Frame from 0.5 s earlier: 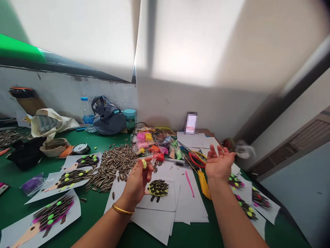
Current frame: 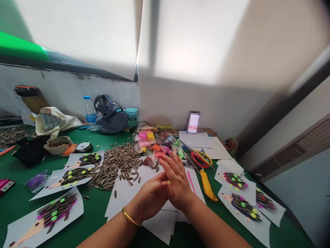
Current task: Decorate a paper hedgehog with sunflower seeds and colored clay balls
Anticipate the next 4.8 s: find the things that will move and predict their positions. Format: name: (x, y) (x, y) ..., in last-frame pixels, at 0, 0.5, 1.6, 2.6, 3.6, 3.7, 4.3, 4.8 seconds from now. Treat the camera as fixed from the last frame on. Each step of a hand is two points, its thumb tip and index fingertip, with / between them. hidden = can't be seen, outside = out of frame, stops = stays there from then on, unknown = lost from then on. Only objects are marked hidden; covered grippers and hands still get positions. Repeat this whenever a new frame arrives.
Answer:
yellow clay lump: (168, 183) hidden hidden hidden (137, 169) (137, 168) (139, 169) (148, 163)
black pen: (178, 165) (170, 165) (167, 182) (166, 181) (186, 157) (186, 161) (180, 162) (182, 163)
left hand: (168, 178)/(174, 169) (162, 172)/(170, 164) (158, 166)/(158, 164) (155, 166)/(155, 163) (137, 162)/(137, 162) (138, 162)/(136, 160) (138, 162)/(138, 160) (148, 160)/(148, 158)
right hand: (164, 181)/(162, 158) (147, 212)/(148, 172) (172, 168)/(169, 167) (163, 177)/(161, 176) (182, 159)/(180, 154) (180, 159)/(178, 157) (175, 162)/(173, 162) (184, 164)/(179, 161)

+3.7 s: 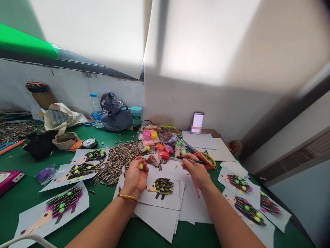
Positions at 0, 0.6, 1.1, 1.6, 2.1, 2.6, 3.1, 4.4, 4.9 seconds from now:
yellow clay lump: (141, 166) (142, 166) (151, 161) (157, 163) (164, 168) (170, 173) (160, 164) (173, 165) (173, 165)
black pen: (190, 161) (184, 161) (185, 163) (178, 164) (186, 166) (186, 166) (186, 166) (186, 166) hidden
paper hedgehog with yellow trim and seeds: (162, 192) (162, 192) (162, 192) (162, 192) (162, 192) (162, 192) (162, 192) (162, 191) (165, 184)
left hand: (142, 160)/(140, 157) (142, 160)/(142, 158) (152, 158)/(152, 156) (156, 160)/(157, 158) (150, 160)/(171, 159) (168, 169)/(174, 166) (161, 164)/(160, 157) (148, 176)/(149, 176) (152, 168)/(153, 169)
right hand: (184, 159)/(182, 157) (178, 161)/(176, 161) (188, 164)/(183, 161) (183, 164)/(177, 161) (144, 221)/(145, 176) (168, 176)/(167, 158) (175, 169)/(170, 158) (178, 181)/(177, 180) (179, 171)/(177, 172)

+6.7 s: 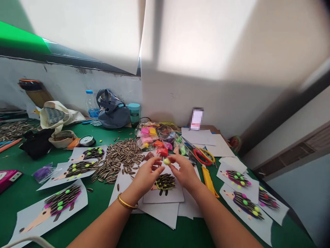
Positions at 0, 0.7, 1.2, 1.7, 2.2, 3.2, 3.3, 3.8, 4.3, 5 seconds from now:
yellow clay lump: (167, 161) (163, 167) (160, 164) (160, 164) (159, 163) (158, 163) (158, 163) (162, 166) stops
left hand: (164, 167)/(162, 160) (166, 168)/(162, 156) (165, 166)/(163, 161) (165, 166)/(163, 161) (163, 165)/(161, 161) (163, 164)/(161, 161) (163, 164)/(161, 161) (166, 167)/(164, 166) stops
right hand: (170, 164)/(167, 160) (172, 162)/(171, 164) (184, 162)/(177, 160) (186, 160)/(184, 159) (185, 161)/(185, 160) (189, 166)/(188, 168) (189, 168)/(188, 170) (168, 174)/(166, 164) (167, 171)/(165, 172) (168, 169)/(165, 167)

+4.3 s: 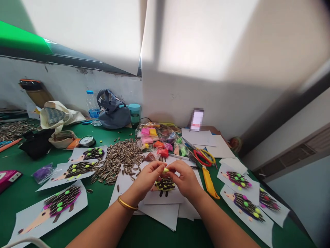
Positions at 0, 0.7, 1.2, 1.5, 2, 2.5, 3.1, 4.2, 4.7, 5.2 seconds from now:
yellow clay lump: (166, 169) (164, 168) (165, 171) (167, 174) (168, 173) (164, 168) (162, 164) (160, 168) (150, 158) (155, 161)
left hand: (166, 165)/(167, 167) (167, 169)/(166, 167) (167, 170)/(165, 168) (168, 174)/(167, 169) (169, 172)/(168, 178) (163, 163)/(165, 170) (164, 164)/(161, 172) (163, 164)/(165, 164) (133, 154)/(151, 151) (136, 154)/(155, 152)
right hand: (167, 172)/(166, 172) (169, 170)/(166, 168) (166, 173)/(165, 173) (167, 176)/(165, 176) (171, 174)/(170, 176) (171, 168)/(166, 164) (170, 169)/(165, 167) (173, 166)/(173, 162) (141, 203)/(138, 181) (142, 212)/(143, 173)

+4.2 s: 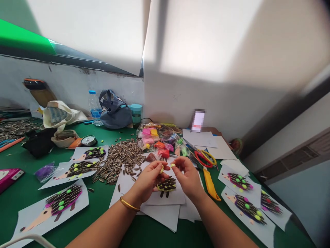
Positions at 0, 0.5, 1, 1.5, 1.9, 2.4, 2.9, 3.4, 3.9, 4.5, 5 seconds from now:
yellow clay lump: (161, 169) (151, 158) (156, 161) (151, 159) (155, 161) (153, 160) (153, 160) (148, 159) stops
small yellow clay ball: (173, 166) hidden hidden hidden hidden (146, 177) (156, 179) (164, 181) (163, 183) stops
left hand: (164, 164)/(166, 164) (134, 154)/(152, 151) (138, 154)/(157, 152) (134, 154)/(153, 150) (137, 154)/(156, 152) (136, 154)/(155, 151) (137, 153)/(154, 151) (133, 152)/(148, 150) stops
right hand: (174, 166)/(174, 162) (143, 203)/(139, 181) (143, 212)/(145, 173) (144, 209)/(142, 179) (142, 215)/(141, 179) (147, 199)/(148, 170) (166, 172)/(163, 170) (167, 182)/(165, 181) (165, 183)/(162, 182) stops

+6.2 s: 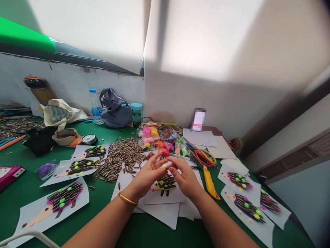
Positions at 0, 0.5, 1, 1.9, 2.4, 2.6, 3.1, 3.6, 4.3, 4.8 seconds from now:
yellow clay lump: (164, 166) (167, 169) (164, 168) (160, 168) (156, 166) (155, 164) (152, 160) (155, 162) (157, 162) (148, 158)
small yellow clay ball: hidden hidden hidden (174, 166) (174, 162) (172, 165) hidden hidden (161, 177) (176, 173)
left hand: (166, 169)/(164, 152) (170, 171)/(169, 174) (169, 168)/(165, 172) (167, 168)/(168, 166) (165, 163)/(165, 163) (162, 161)/(164, 160) (136, 154)/(155, 152) (138, 153)/(158, 152) (141, 152)/(159, 153) (132, 151)/(149, 149)
right hand: (171, 168)/(166, 160) (170, 168)/(167, 170) (167, 174)/(162, 168) (172, 168)/(172, 167) (176, 163)/(173, 160) (173, 166)/(171, 161) (144, 205)/(141, 177) (147, 208)/(147, 172) (163, 177)/(160, 175) (178, 174)/(176, 175)

